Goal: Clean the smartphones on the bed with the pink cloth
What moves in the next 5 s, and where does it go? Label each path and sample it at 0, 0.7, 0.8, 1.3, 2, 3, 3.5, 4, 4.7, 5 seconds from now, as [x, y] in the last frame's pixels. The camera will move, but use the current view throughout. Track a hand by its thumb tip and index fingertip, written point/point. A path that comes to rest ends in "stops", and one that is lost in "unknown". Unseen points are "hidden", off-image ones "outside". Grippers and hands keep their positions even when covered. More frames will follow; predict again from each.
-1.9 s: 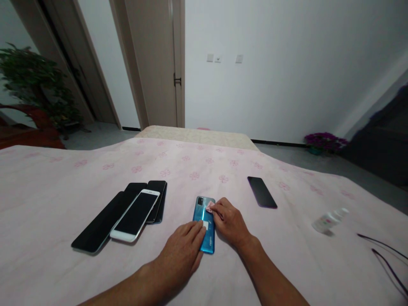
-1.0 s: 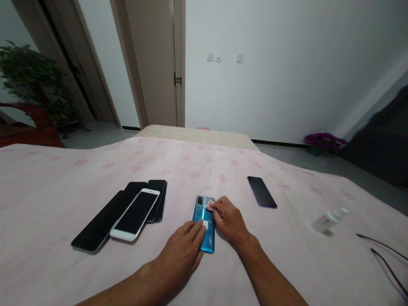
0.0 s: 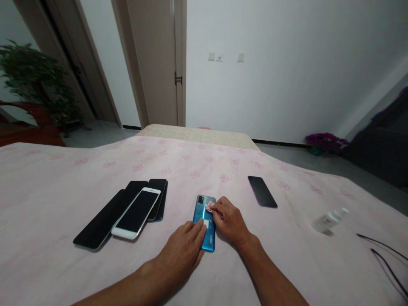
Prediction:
pink cloth: [210, 207] [210, 207] [211, 203] [210, 207] [211, 201] [209, 210] [207, 208] [200, 207] [204, 200] [201, 205]
right hand: [215, 209]/[207, 210] [215, 209]/[208, 210] [216, 206]/[209, 206] [217, 209]/[211, 211] [217, 205]/[210, 205] [215, 213]/[210, 216] [212, 210]/[207, 213] [207, 209]/[200, 210] [210, 204]/[202, 202] [208, 207]/[200, 208]

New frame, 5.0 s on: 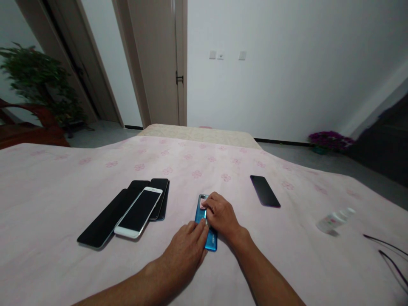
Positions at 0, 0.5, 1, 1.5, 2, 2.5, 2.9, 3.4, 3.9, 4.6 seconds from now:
pink cloth: [203, 204] [203, 203] [209, 202] [214, 202] [215, 204] [214, 207] [214, 213] [214, 216] [214, 219] [214, 211]
left hand: [203, 247]/[211, 233] [204, 245]/[211, 230] [204, 246]/[211, 231] [205, 245]/[211, 229] [206, 246]/[211, 227] stops
right hand: [210, 207]/[202, 207] [210, 207]/[201, 207] [215, 206]/[208, 207] [221, 205]/[214, 205] [221, 208]/[214, 208] [220, 210]/[215, 212] [220, 213]/[216, 217] [219, 216]/[216, 220] [219, 219]/[216, 222] [218, 213]/[215, 217]

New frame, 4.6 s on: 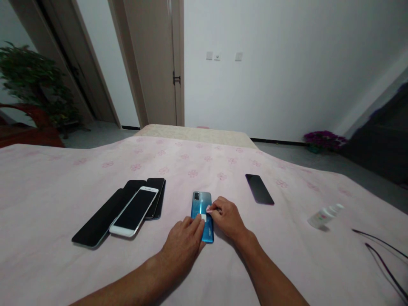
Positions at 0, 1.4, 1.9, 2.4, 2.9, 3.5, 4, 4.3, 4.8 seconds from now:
blue smartphone: [202, 217] [207, 206] [207, 204] [205, 203] [204, 216] [205, 217] stops
pink cloth: [209, 209] [219, 212] [219, 204] [218, 201] [219, 199] [218, 203] [216, 208] [217, 204] [213, 213]
left hand: [202, 239]/[205, 222] [201, 220]/[213, 201] [205, 216]/[207, 192] [209, 212]/[197, 195] [196, 236]/[195, 216] [203, 244]/[196, 220] [203, 246]/[199, 224] [205, 246]/[199, 225] [202, 242]/[200, 230]
right hand: [213, 211]/[210, 215] [222, 209]/[220, 215] [224, 204]/[219, 206] [224, 202]/[219, 204] [225, 201]/[218, 203] [223, 206]/[217, 208] [222, 208]/[216, 211] [222, 206]/[217, 209] [219, 214]/[214, 217]

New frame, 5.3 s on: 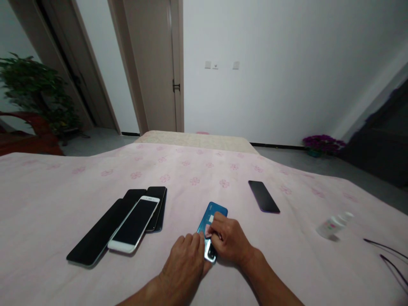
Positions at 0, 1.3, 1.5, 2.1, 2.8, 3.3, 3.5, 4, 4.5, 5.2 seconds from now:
left hand: [206, 256]/[204, 246] [199, 260]/[202, 255] [201, 259]/[203, 253] [201, 259]/[203, 254] [200, 259]/[202, 252] [198, 260]/[202, 252] [199, 261]/[201, 254] [199, 259]/[201, 254] [200, 260]/[202, 253] [197, 261]/[203, 251]
right hand: [216, 232]/[209, 235] [214, 236]/[205, 237] [215, 232]/[208, 233] [217, 229]/[212, 232] [215, 235]/[208, 236] [210, 234]/[204, 237] [211, 230]/[204, 231] [211, 229]/[205, 230] [209, 229]/[203, 230] [209, 234]/[203, 236]

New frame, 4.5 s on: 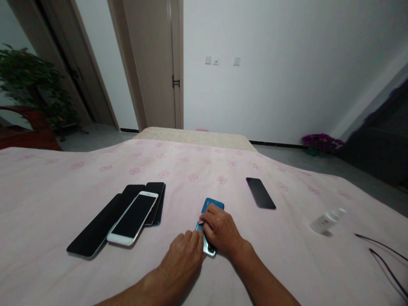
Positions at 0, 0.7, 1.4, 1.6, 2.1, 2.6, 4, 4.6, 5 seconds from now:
blue smartphone: [209, 225] [210, 224] [213, 220] [214, 218] [210, 207] [212, 222] stops
pink cloth: [201, 220] [199, 228] [191, 245] [193, 246] [218, 218] [220, 204] [215, 197] stops
left hand: [197, 252]/[199, 246] [194, 253]/[201, 244] [214, 208]/[225, 208] [212, 213]/[228, 216] [200, 209]/[202, 201] [211, 246]/[208, 228] [214, 250]/[213, 224] stops
right hand: [207, 223]/[201, 224] [206, 228]/[200, 229] [198, 245]/[192, 246] [199, 247]/[195, 248] [222, 217]/[220, 222] [225, 205]/[220, 206] [219, 196]/[215, 198] [217, 200]/[213, 202] [217, 195]/[214, 198]

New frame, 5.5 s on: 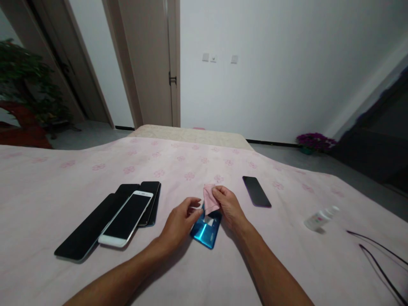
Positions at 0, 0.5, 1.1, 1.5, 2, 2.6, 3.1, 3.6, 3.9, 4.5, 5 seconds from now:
pink cloth: [210, 199] [206, 203] [201, 203] [196, 207] [192, 210] [193, 206] [197, 206] [198, 207] [198, 205] [207, 193] [211, 199]
left hand: [202, 209]/[202, 203] [197, 201]/[195, 201] [196, 198]/[193, 200] [189, 193]/[188, 197] [190, 194]/[186, 194] [193, 196]/[190, 197] [197, 202]/[195, 200] [197, 201]/[193, 209] [196, 198]/[197, 203] [199, 207]/[196, 206] [207, 237]/[212, 228]
right hand: [211, 189]/[211, 192] [210, 190]/[212, 196] [206, 194]/[207, 191] [200, 199]/[202, 199] [198, 200]/[198, 200] [197, 201]/[199, 191] [199, 197]/[201, 197] [201, 203]/[199, 203] [207, 206]/[196, 204] [207, 191]/[210, 193] [213, 199]/[209, 199]

